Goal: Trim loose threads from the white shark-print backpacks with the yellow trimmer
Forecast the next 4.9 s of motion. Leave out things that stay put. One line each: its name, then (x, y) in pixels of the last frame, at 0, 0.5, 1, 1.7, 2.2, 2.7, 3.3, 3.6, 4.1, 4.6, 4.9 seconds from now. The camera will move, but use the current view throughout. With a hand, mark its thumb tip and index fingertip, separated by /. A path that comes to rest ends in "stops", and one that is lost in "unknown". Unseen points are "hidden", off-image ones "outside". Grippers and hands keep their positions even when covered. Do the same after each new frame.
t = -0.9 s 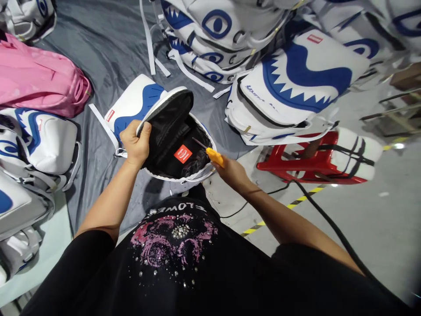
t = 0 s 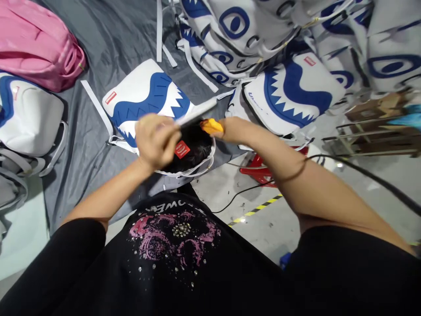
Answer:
white shark-print backpack: (157, 118) (157, 121) (158, 123) (159, 124) (157, 123) (157, 123) (159, 127) (160, 129) (159, 132) (159, 133) (171, 136)
yellow thread trimmer: (212, 128) (223, 123) (206, 109) (198, 112) (194, 112) (191, 114) (201, 127) (200, 127) (187, 147) (201, 139) (200, 128)
left hand: (185, 145)/(179, 144) (193, 162)/(191, 163) (198, 172)/(200, 165) (217, 168)/(211, 164) (218, 164)/(217, 157) (219, 166)/(217, 158) (201, 172)/(199, 171) (208, 184)/(204, 179) (186, 192)/(182, 189) (182, 174)/(177, 170) (186, 159)/(170, 136)
right hand: (207, 137)/(214, 133) (207, 120)/(225, 121) (195, 111)/(203, 107) (203, 119)/(212, 110) (197, 117)/(205, 107) (188, 118)/(201, 109) (199, 134)/(214, 124) (197, 136)/(210, 127) (186, 155)/(197, 152) (200, 149)/(210, 141) (198, 138)/(210, 133)

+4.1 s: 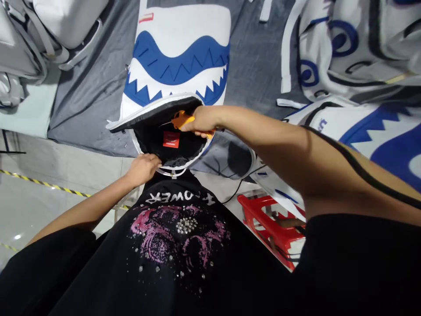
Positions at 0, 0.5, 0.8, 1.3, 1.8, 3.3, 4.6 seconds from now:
white shark-print backpack: (176, 88) (177, 90) (172, 94) (169, 93) (177, 82) (190, 74) (182, 78)
yellow thread trimmer: (186, 121) (207, 124) (215, 110) (211, 131) hidden (186, 132) (186, 132)
left hand: (161, 165)/(162, 161) (171, 149)/(171, 142) (173, 132)/(172, 93) (167, 109)/(176, 88) (184, 89)/(188, 76) (166, 117)/(175, 95) (164, 114)/(172, 94)
right hand: (181, 130)/(194, 135) (200, 135)/(218, 134) (207, 122)/(226, 126) (212, 144)/(223, 143) unknown

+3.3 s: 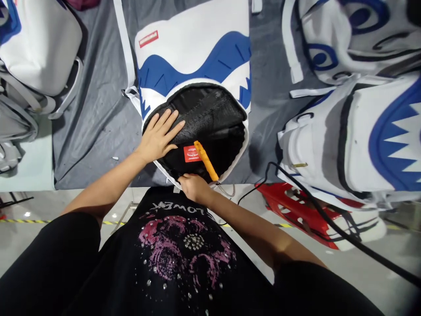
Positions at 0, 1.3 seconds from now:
white shark-print backpack: (194, 97) (190, 108)
right hand: (182, 184)/(181, 184) (228, 196)/(227, 194)

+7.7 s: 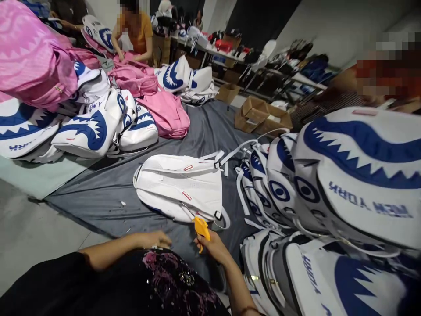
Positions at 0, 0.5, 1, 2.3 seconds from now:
white shark-print backpack: (181, 187) (178, 186) (176, 189) (174, 193)
yellow thread trimmer: (202, 230) (200, 255) (248, 228) (227, 192)
right hand: (193, 235)/(197, 236) (198, 250)/(196, 265) (247, 222)/(238, 230) (223, 189)/(230, 196)

